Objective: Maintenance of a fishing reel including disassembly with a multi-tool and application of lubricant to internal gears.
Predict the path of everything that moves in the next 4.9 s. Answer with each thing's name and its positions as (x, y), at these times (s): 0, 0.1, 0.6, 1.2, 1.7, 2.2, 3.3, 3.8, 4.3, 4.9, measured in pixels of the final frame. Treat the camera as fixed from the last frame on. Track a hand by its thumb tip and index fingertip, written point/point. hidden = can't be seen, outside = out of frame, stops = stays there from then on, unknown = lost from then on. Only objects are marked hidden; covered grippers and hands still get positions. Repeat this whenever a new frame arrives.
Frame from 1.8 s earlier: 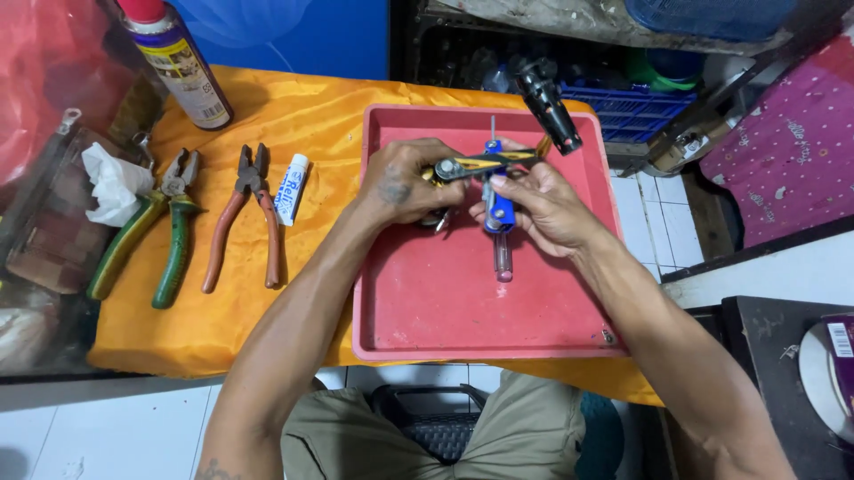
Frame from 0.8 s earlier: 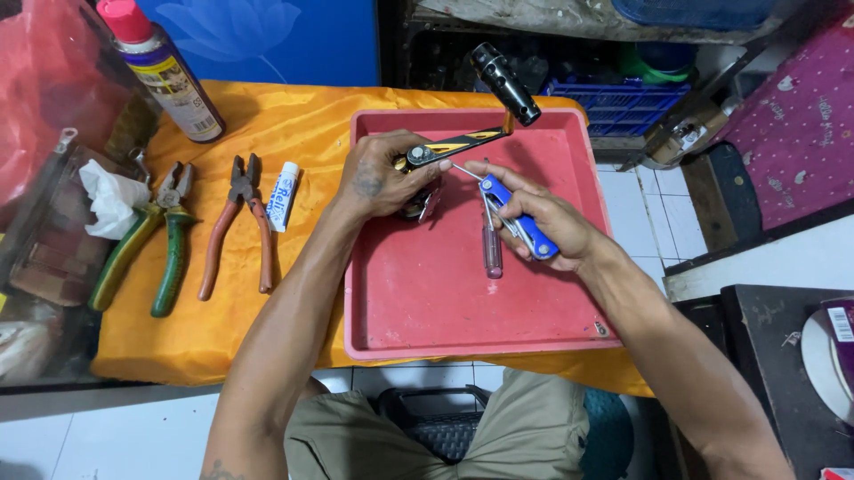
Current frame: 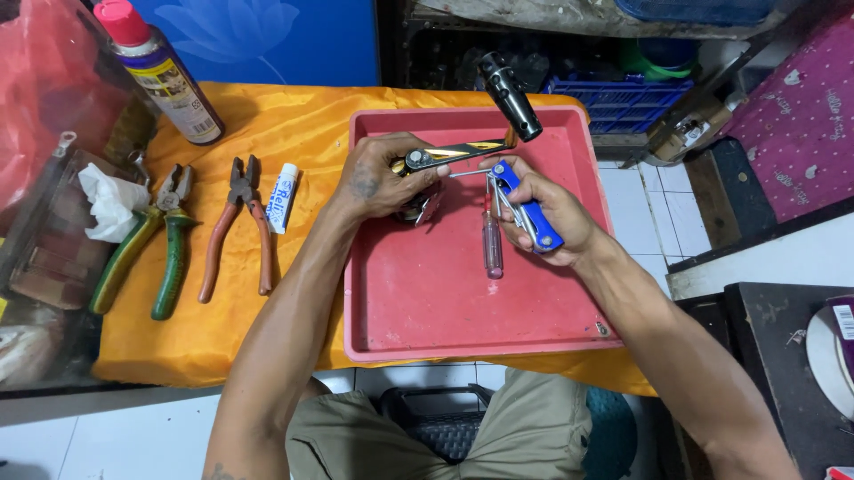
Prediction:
blue folding hex key multi-tool: (526, 208) (524, 207) (522, 211) (525, 212) (544, 210) (540, 222) (516, 256) (522, 248) (514, 233) (504, 236)
left hand: (444, 173)/(439, 155) (444, 174)/(438, 155) (446, 178)/(441, 159) (441, 167)/(437, 153) (435, 160)/(429, 149) (423, 141)/(419, 147) (427, 144)/(412, 161) (425, 148)/(412, 167) (425, 147)/(406, 173) (433, 164)/(421, 173)
right hand: (515, 196)/(484, 163) (512, 193)/(487, 157) (501, 201)/(480, 174) (508, 212)/(483, 170) (527, 177)/(518, 154) (541, 162)/(510, 181) (493, 253)/(481, 220) (496, 256)/(489, 258) (476, 232)/(483, 203) (470, 253)/(446, 207)

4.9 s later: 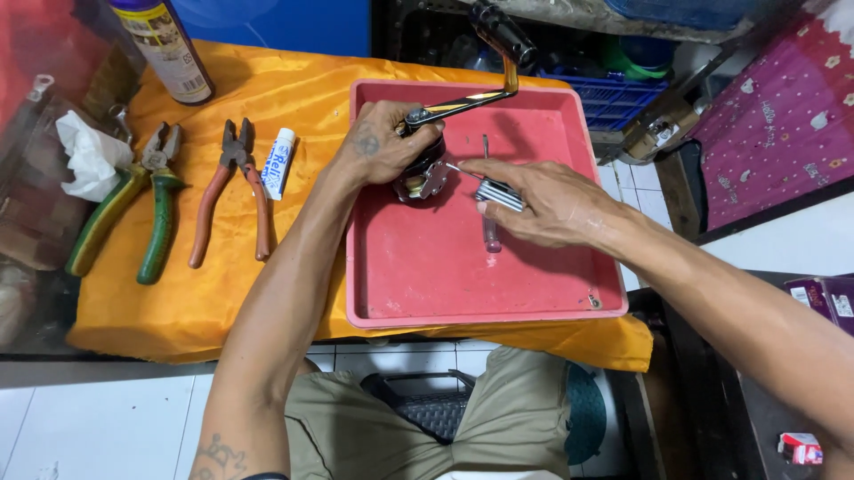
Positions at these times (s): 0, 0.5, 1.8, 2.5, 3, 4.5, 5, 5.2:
blue folding hex key multi-tool: (514, 200) (505, 196) (489, 192) (495, 193) (492, 193) (505, 200) stops
right hand: (480, 216)/(456, 172) (468, 210)/(448, 169) (471, 195)/(453, 176) (471, 203)/(452, 170) (471, 200)/(456, 171) (475, 219)/(456, 190) (472, 211)/(457, 185) (472, 209)/(458, 184)

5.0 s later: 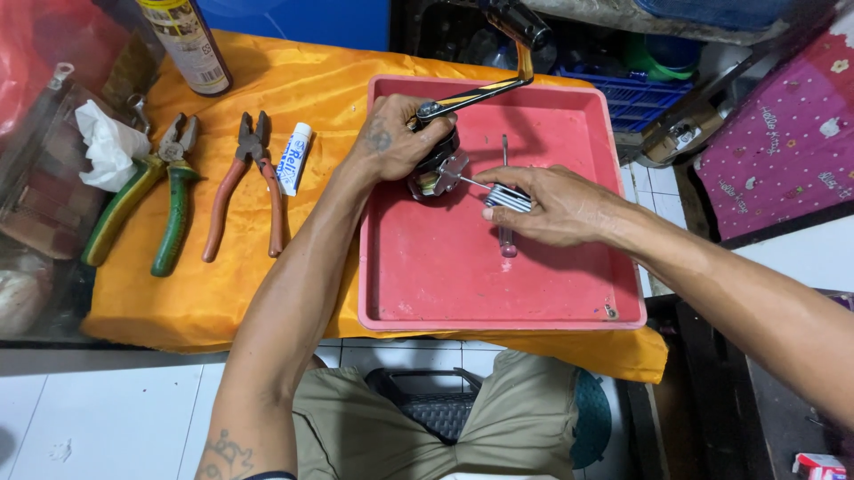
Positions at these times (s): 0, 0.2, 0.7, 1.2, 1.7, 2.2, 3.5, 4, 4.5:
black and gold fishing reel: (434, 155) (434, 154) (433, 155) (434, 155) (434, 157) (433, 156) (431, 154) (417, 134) (405, 132)
blue folding hex key multi-tool: (522, 204) (523, 204) (523, 204) (527, 204) (525, 207) (513, 204) (498, 193) (535, 169) (506, 191)
left hand: (448, 124)/(437, 135) (448, 124)/(437, 135) (448, 125)/(437, 137) (447, 126)/(438, 138) (448, 127)/(438, 138) (447, 119)/(423, 143) (446, 119)/(422, 140) (406, 90)/(430, 100) (385, 87)/(416, 95)
right hand: (490, 215)/(475, 186) (490, 213)/(476, 186) (491, 213)/(478, 184) (491, 210)/(476, 183) (489, 215)/(472, 192) (483, 214)/(472, 176) (500, 203)/(466, 169) (502, 177)/(494, 125) (474, 195)/(468, 151)

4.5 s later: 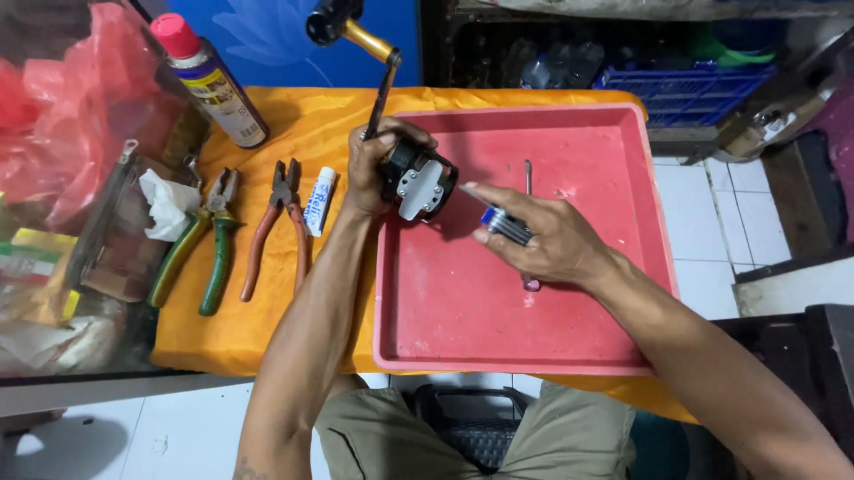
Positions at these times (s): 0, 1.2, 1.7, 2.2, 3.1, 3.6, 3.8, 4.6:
black and gold fishing reel: (415, 173) (421, 178) (424, 179) (425, 179) (436, 186) (447, 188) stops
blue folding hex key multi-tool: (515, 231) (515, 243) (523, 234) (516, 240) (518, 238) (538, 240) (543, 239) (537, 247)
left hand: (391, 135)/(425, 136) (403, 146)/(431, 145) (407, 145)/(436, 144) (410, 145)/(437, 146) (440, 152)/(457, 153) (457, 155)/(452, 168) stops
right hand: (483, 235)/(473, 192) (495, 243)/(467, 200) (502, 253)/(485, 201) (493, 249)/(469, 204) (504, 257)/(492, 208) (516, 245)/(493, 212) (519, 245)/(496, 213) (513, 252)/(493, 221)

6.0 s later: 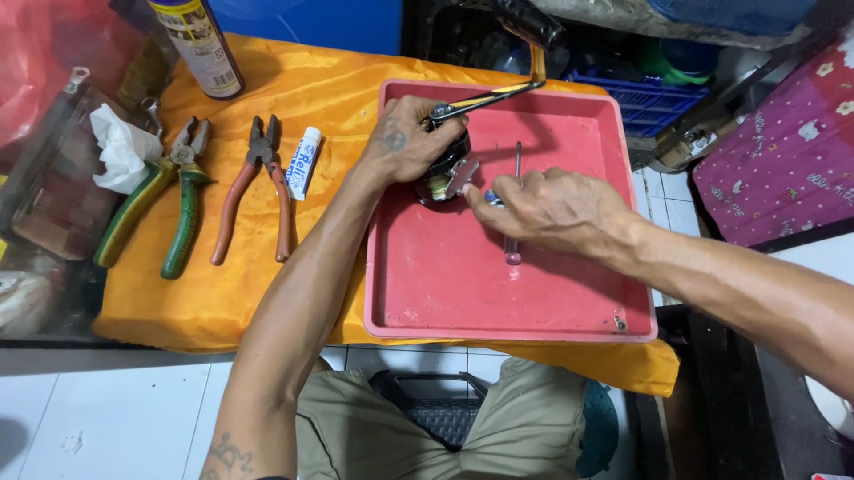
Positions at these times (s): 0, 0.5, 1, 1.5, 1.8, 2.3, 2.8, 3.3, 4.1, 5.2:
blue folding hex key multi-tool: (504, 201) (512, 213) (519, 200) (520, 199) (521, 200) (520, 198) (532, 204) (526, 203) (503, 176) (533, 212)
right hand: (526, 209)/(485, 200) (494, 221)/(479, 191) (482, 204)/(464, 171) (488, 204)/(469, 176) (484, 198)/(465, 170) (482, 202)/(465, 175) (479, 191)/(467, 173) (477, 197)/(465, 177) (512, 183)/(480, 172) (475, 199)/(476, 197)

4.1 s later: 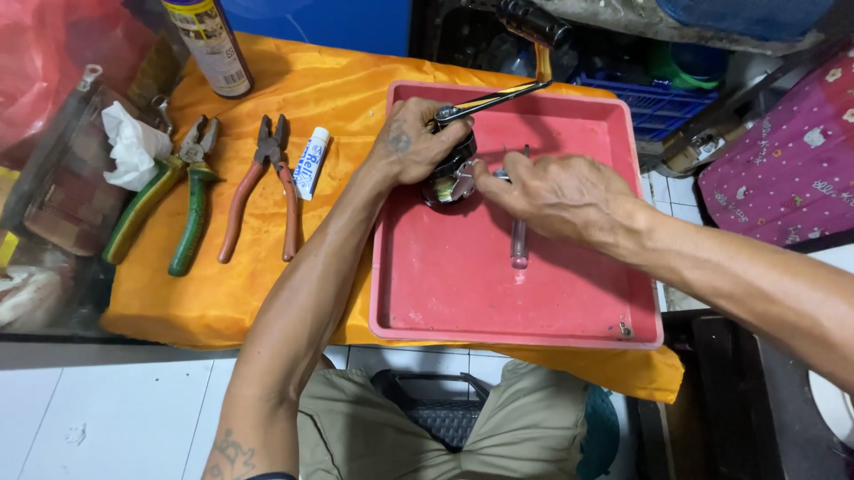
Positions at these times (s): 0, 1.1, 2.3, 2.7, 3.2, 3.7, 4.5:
blue folding hex key multi-tool: (510, 179) (540, 215) (557, 201) (567, 174) (548, 183) (547, 181) (538, 185)
right hand: (518, 186)/(487, 174) (481, 201)/(481, 199) (570, 145)/(525, 154) (546, 165)/(554, 122) (548, 176)/(544, 127) (566, 169)/(536, 134) (543, 205)/(543, 132)

